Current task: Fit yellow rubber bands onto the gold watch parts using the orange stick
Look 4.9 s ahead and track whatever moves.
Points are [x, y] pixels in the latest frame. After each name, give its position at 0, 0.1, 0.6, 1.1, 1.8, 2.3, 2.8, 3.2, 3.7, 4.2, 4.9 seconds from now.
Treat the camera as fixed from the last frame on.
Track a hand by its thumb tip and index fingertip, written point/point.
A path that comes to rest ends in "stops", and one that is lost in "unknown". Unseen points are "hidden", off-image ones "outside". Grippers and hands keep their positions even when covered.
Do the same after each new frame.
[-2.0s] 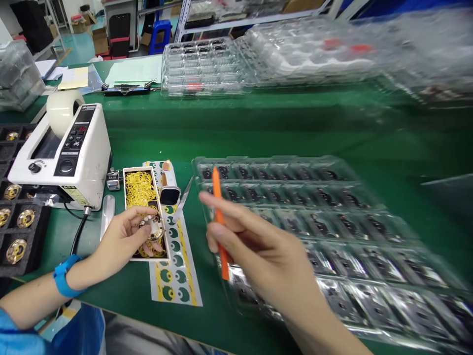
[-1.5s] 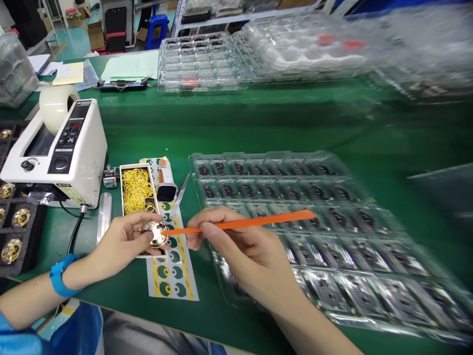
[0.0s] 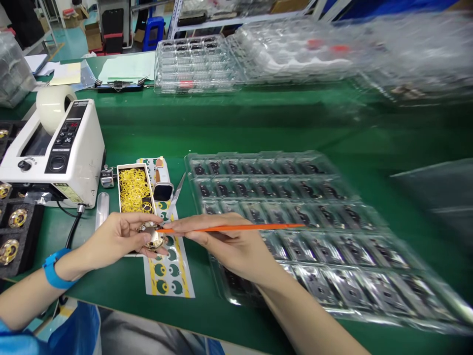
orange plastic stick: [232, 228] [229, 226] [225, 221] [220, 208] [187, 260] [208, 246] [224, 307] [223, 299] [198, 239] [182, 246] [207, 318]
gold watch case: [153, 236] [152, 235] [152, 233] [151, 222] [153, 222] [158, 228] [167, 250] [165, 238] [160, 231] [160, 229] [167, 263]
left hand: [164, 238]/[167, 224] [163, 237]/[167, 224] [160, 237]/[166, 214] [154, 226]/[160, 206] [153, 233]/[159, 204] [152, 240]/[165, 210] [153, 253]/[182, 234] [155, 248]/[175, 221] [162, 246]/[171, 214] [162, 237]/[167, 219] [153, 265]/[168, 269]
right hand: [182, 230]/[173, 229] [182, 228]/[174, 228] [185, 227]/[178, 225] [196, 213]/[175, 216] [165, 231]/[156, 222] [167, 231]/[165, 236] [181, 263]/[169, 267] [176, 245]/[173, 248] [167, 227]/[169, 238] [166, 226]/[169, 240] [177, 263]/[164, 259]

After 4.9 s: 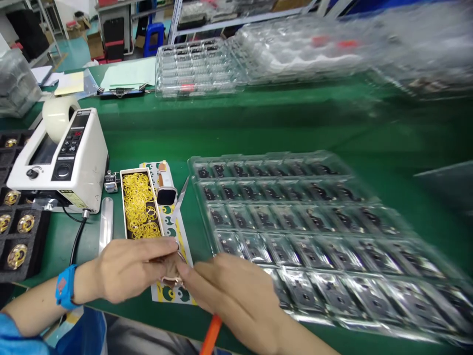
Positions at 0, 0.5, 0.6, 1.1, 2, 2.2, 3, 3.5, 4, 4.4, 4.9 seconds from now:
orange plastic stick: [214, 327] [215, 295] [215, 288] [179, 206] [163, 260] [166, 259] [165, 273] [216, 243] [194, 277] [199, 250] [203, 239]
gold watch case: [171, 269] [167, 260] [155, 248] [144, 228] [155, 242] [155, 243] [155, 245] [154, 247] [151, 257] [155, 245] [162, 235]
left hand: [157, 271]/[173, 276] [154, 271]/[169, 282] [149, 243]/[164, 244] [154, 226]/[137, 219] [167, 241]/[165, 229] [165, 245]/[165, 229] [158, 250]/[169, 234] [163, 246]/[154, 239] [158, 263]/[152, 256] [167, 246]/[157, 247] [150, 253]/[147, 227]

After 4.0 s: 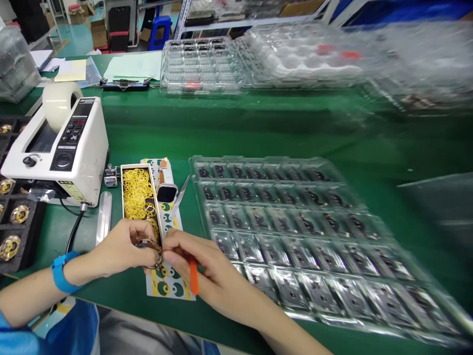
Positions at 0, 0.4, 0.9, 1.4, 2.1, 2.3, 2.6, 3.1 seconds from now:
orange plastic stick: [194, 273] [200, 247] [204, 236] [200, 231] [193, 223] stops
gold watch case: [150, 252] [155, 241] [161, 231] [164, 234] [167, 239] [167, 238] stops
left hand: [156, 259]/[150, 251] [167, 243]/[157, 243] [150, 249]/[147, 223] [42, 198]/[47, 207] [166, 239]/[155, 255] [164, 237]/[153, 253] [164, 236]/[152, 254] [153, 230]/[145, 244]
right hand: [163, 248]/[173, 266] [173, 232]/[187, 261] [163, 241]/[167, 252] unknown

